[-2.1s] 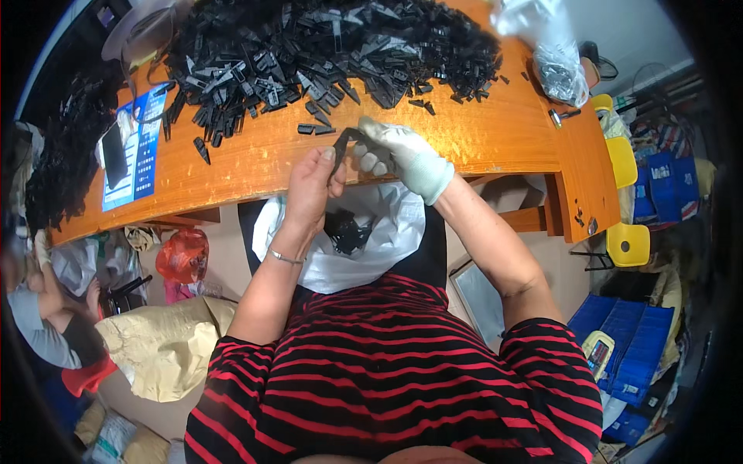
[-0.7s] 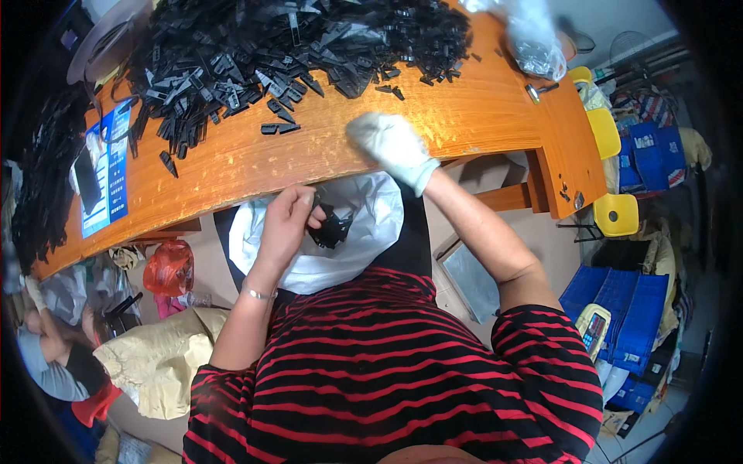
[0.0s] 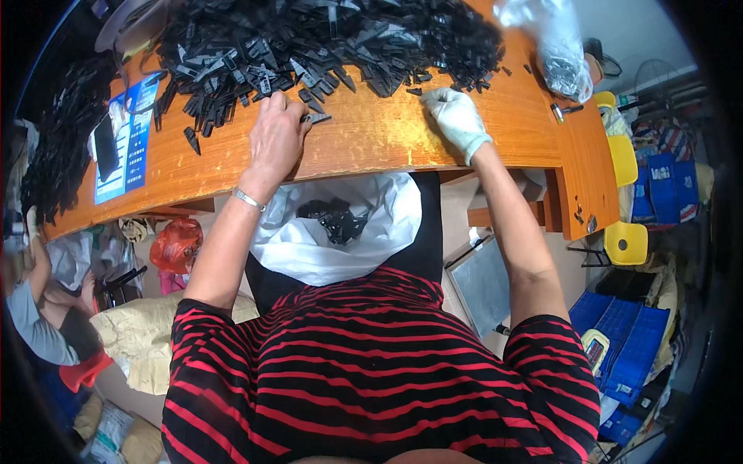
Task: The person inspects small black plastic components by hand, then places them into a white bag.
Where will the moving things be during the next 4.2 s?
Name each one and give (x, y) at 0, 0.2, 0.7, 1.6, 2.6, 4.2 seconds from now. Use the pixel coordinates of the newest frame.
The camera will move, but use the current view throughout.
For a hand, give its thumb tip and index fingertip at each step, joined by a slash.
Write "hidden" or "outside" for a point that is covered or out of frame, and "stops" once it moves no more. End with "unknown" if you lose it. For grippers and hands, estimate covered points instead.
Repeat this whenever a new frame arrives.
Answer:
black plastic clip: (313, 117) (310, 125) (330, 137) (334, 143) hidden hidden
left hand: (304, 124)/(302, 111) (309, 132)/(299, 124) (340, 144)/(342, 132) (333, 133)/(344, 132) (331, 142)/(339, 155) (325, 177)/(329, 166)
right hand: (432, 98)/(428, 101) (392, 122)/(390, 122) (346, 125)/(339, 123) (354, 116)/(350, 111) (343, 154)/(352, 147) (416, 91)/(419, 90)

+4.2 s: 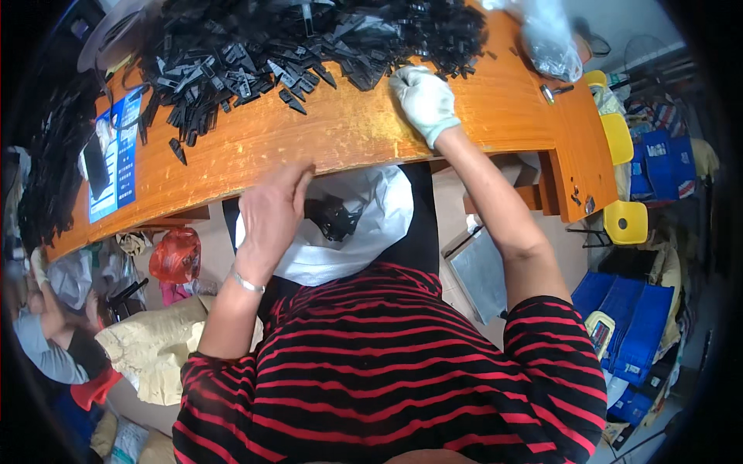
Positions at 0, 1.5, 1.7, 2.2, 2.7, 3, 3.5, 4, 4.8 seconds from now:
black plastic clip: (291, 101) (276, 125) (290, 138) (299, 140) (300, 139) (304, 137) (310, 135) (317, 133) hidden
left hand: (308, 178)/(311, 166) (263, 111)/(276, 110) (278, 125)/(294, 119) (294, 129)/(311, 130) (293, 126)/(308, 134) (299, 132)/(311, 138) (304, 132)/(318, 143) (314, 140)/(327, 148) (295, 178)/(298, 166)
right hand: (396, 81)/(399, 80) (334, 110)/(326, 127) (333, 109)/(320, 117) (312, 112)/(308, 113) (311, 117)/(306, 113) (309, 131)/(317, 125) (318, 146)/(329, 140) (334, 140)/(332, 126) (410, 74)/(409, 67)

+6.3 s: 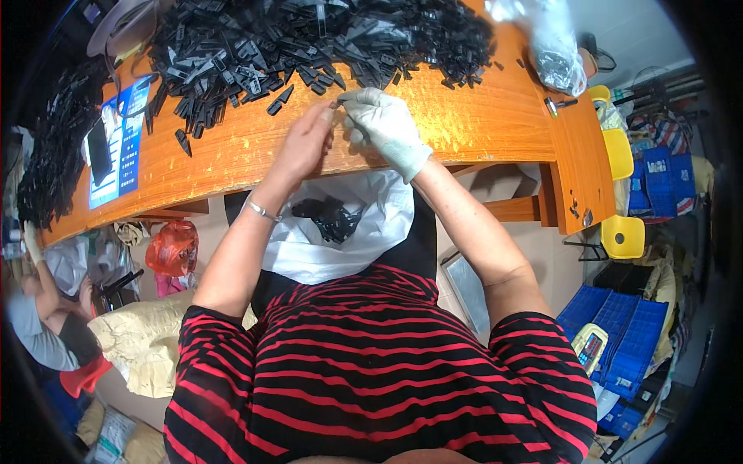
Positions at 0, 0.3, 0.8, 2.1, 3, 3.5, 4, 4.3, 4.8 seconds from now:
black plastic clip: (333, 107) (325, 130) (327, 124) (326, 130) hidden hidden hidden hidden hidden
black plastic clip: (280, 101) (280, 101) (280, 101) (280, 101) (280, 101) (288, 99) (304, 107) (300, 112) (320, 125)
left hand: (328, 117)/(333, 111) (324, 114)/(340, 120) (324, 117)/(334, 128) (318, 126)/(328, 139) (289, 134)/(281, 123) (282, 106)/(271, 100) (301, 118)/(292, 107) (306, 116)/(301, 109) (313, 116)/(324, 112)
right hand: (350, 111)/(343, 104) (344, 107)/(341, 104) (339, 117)/(339, 111) (354, 101)/(351, 124) (394, 78)/(398, 75) (374, 94)/(369, 95) (351, 106)/(342, 112) (343, 115)/(334, 115) (343, 115)/(334, 109)

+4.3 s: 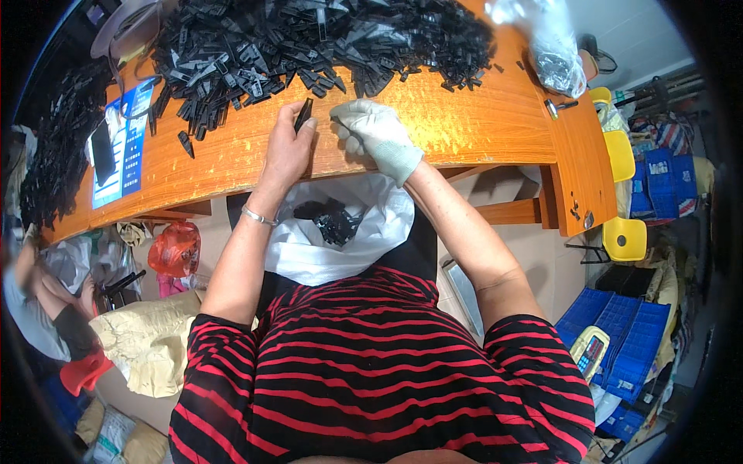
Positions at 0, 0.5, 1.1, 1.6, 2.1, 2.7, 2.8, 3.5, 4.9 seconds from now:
black plastic clip: (303, 115) (322, 127) (323, 134) hidden hidden (335, 149) (339, 145) hidden hidden
left hand: (309, 118)/(303, 112) (315, 119)/(326, 115) (325, 121)/(333, 120) (326, 126)/(329, 127) (327, 129)/(335, 143) (332, 134)/(342, 144) (334, 138)/(344, 148) (320, 100)/(319, 92) (329, 115)/(341, 116)
right hand: (345, 117)/(336, 118) (345, 118)/(336, 111) (340, 115)/(337, 106) (335, 123)/(340, 120) (335, 147)/(346, 141) (346, 123)/(340, 129) (338, 132)/(332, 140) (404, 69)/(405, 74) (356, 110)/(355, 115)

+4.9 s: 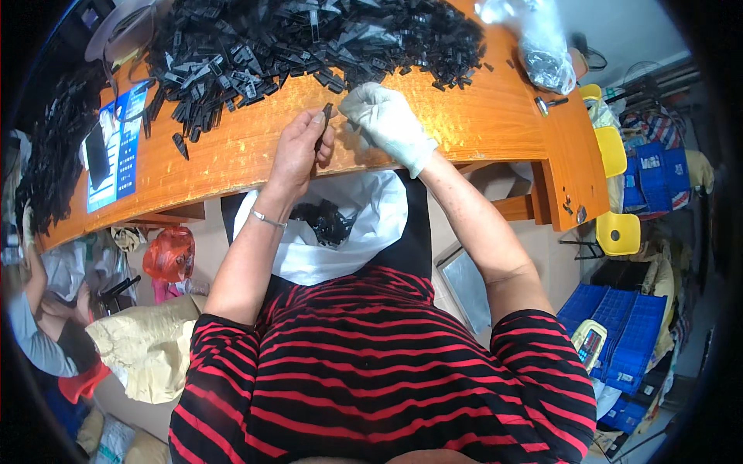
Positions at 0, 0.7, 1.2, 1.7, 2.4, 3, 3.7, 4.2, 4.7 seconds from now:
black plastic clip: (323, 126) (327, 123) hidden hidden hidden (332, 121) (336, 127) (340, 121) (364, 150)
left hand: (321, 116)/(333, 117) (324, 119)/(334, 119) (324, 122)/(333, 124) (325, 131)/(333, 144) (323, 120)/(325, 134) (323, 110)/(331, 133) (331, 112)/(344, 128) (335, 116)/(341, 130) (358, 139)/(359, 154)
right hand: (348, 110)/(346, 115) (339, 111)/(339, 101) (335, 119)/(339, 109) (333, 138)/(343, 139) (332, 116)/(341, 118) (344, 117)/(335, 118) (351, 126)/(344, 121) (348, 128)/(348, 118) (382, 156)/(375, 154)

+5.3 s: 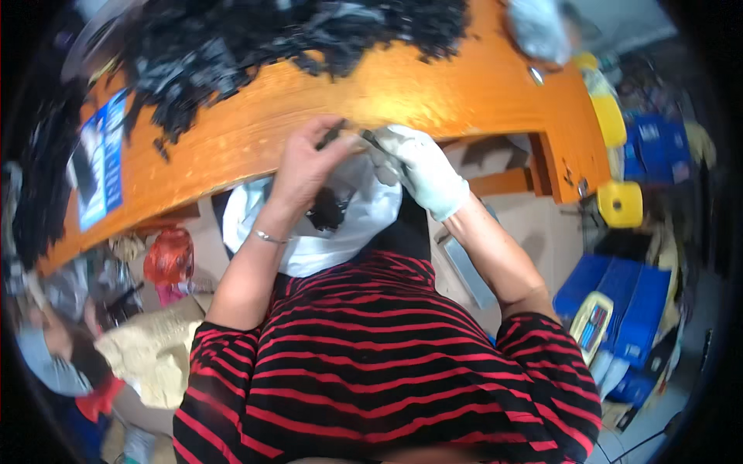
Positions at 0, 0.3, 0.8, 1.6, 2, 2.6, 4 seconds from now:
black plastic clip: (330, 135) (252, 195) (153, 288) (212, 215) (319, 107) (312, 108) (310, 108)
thin metal hand tool: (381, 148) (301, 198) (281, 226) (323, 200) hidden hidden hidden
left hand: (347, 130)/(349, 128) (266, 191)/(265, 186) (154, 280)/(155, 282) (196, 202)/(218, 193) (317, 92)/(330, 94) (308, 94)/(322, 94) (304, 94)/(316, 98)
right hand: (381, 138)/(372, 149) (289, 184)/(286, 193) (264, 213)/(269, 225) (310, 187)/(301, 195) (440, 76)/(438, 74) (413, 66)/(418, 65) (319, 83)/(320, 82)

